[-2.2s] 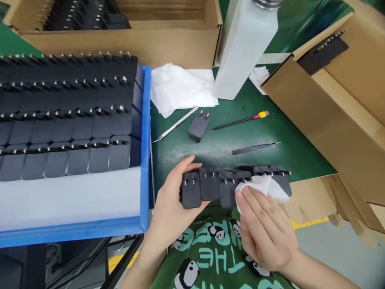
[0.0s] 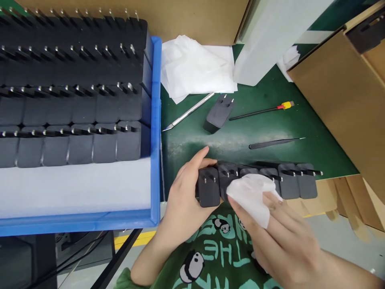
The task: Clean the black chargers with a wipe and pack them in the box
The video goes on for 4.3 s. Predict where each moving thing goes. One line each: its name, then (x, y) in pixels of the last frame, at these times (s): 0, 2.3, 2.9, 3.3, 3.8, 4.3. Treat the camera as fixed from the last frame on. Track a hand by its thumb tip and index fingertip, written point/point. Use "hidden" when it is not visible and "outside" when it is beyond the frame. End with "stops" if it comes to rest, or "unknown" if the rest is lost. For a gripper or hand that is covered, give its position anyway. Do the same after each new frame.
white cleaning wipe: (253, 195) (340, 167) (308, 178) (309, 176) (322, 175) hidden
row of black chargers: (257, 181) (267, 191) (256, 183) (258, 180) (258, 184) (260, 187)
left hand: (216, 192)/(208, 147) (294, 205)/(312, 166) (301, 177)/(304, 165) (307, 181)/(306, 165) (309, 187)/(306, 165) (297, 192)/(307, 160)
right hand: (258, 226)/(226, 204) (341, 201)/(362, 185) (329, 216)/(300, 210) (326, 209)/(301, 205) (361, 207)/(326, 200) unknown

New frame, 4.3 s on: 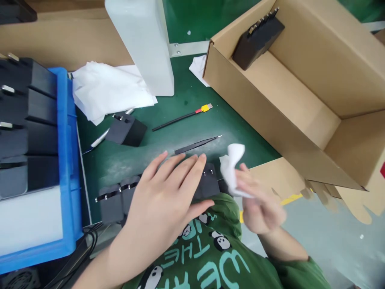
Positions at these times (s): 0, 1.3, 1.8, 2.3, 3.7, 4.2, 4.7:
white cleaning wipe: hidden (191, 192) (194, 188) hidden hidden hidden (242, 158)
row of black chargers: (159, 194) (169, 190) (171, 184) (146, 194) (158, 190) (162, 193) (156, 199)
single black charger: (131, 194) (131, 194) (131, 194) (131, 194) hidden (133, 197) (122, 205)
left hand: (204, 191)/(202, 161) (178, 198)/(172, 174) (175, 195)/(172, 171) (141, 220)/(100, 173) (137, 206)/(116, 177) (141, 208)/(127, 182) (130, 211)/(110, 188)

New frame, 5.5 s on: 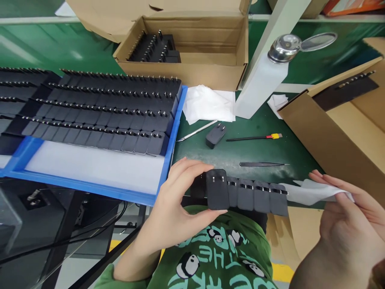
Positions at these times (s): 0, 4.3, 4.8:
white cleaning wipe: (310, 193) (287, 188) (301, 189)
single black charger: (217, 189) (242, 22) (232, 41)
left hand: (220, 204)/(214, 171) (250, 22)/(245, 13) (203, 201)/(188, 162)
right hand: (335, 191)/(332, 178) (311, 187)/(301, 177) (322, 191)/(321, 172)

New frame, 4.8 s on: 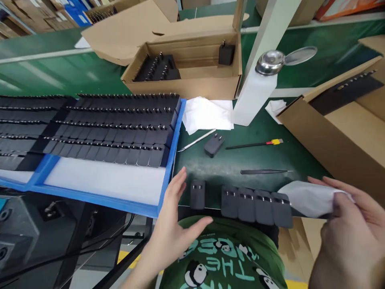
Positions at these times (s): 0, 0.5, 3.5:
white cleaning wipe: (310, 198) (215, 189) (281, 159)
black tweezers: (264, 171) (264, 171) (254, 226)
left hand: (203, 212)/(187, 173) (203, 220)/(193, 184) (214, 210)/(214, 180)
right hand: (331, 201)/(328, 179) (217, 221)/(202, 195) (236, 223)/(231, 222)

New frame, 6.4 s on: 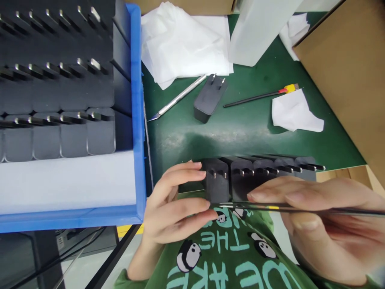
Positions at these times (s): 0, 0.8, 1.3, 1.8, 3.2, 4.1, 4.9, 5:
row of black chargers: (260, 177) (269, 180) (270, 178) (273, 174) hidden hidden hidden hidden
black tweezers: hidden (363, 161) (379, 147) (353, 105) stops
left hand: (211, 207)/(210, 203) (239, 219)/(210, 142) (242, 207)/(224, 136) (242, 213)/(216, 137) unknown

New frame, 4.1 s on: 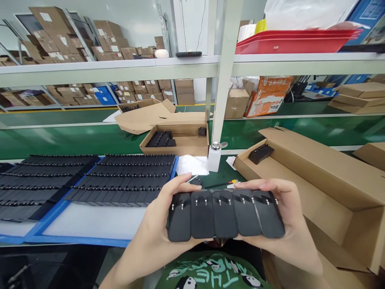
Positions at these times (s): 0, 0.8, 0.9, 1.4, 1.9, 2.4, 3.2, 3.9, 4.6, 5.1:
row of black chargers: (225, 214) (221, 208) (221, 208) (220, 207) (221, 211) (219, 214) (219, 214) (223, 211) (216, 221) (219, 222)
left hand: (207, 232)/(190, 174) (200, 218)/(191, 184) (199, 217)/(192, 182) (201, 225)/(186, 180) (200, 229)/(183, 182) (197, 228)/(187, 187) (202, 230)/(186, 184) (203, 224)/(196, 186) (208, 237)/(199, 198) (216, 235)/(211, 205)
right hand: (236, 230)/(259, 191) (240, 224)/(267, 195) (239, 222)/(265, 193) (238, 223)/(262, 194) (238, 230)/(263, 198) (235, 228)/(256, 198) (235, 227)/(254, 200) (237, 225)/(256, 201) (223, 239)/(231, 205) (230, 240)/(234, 202)

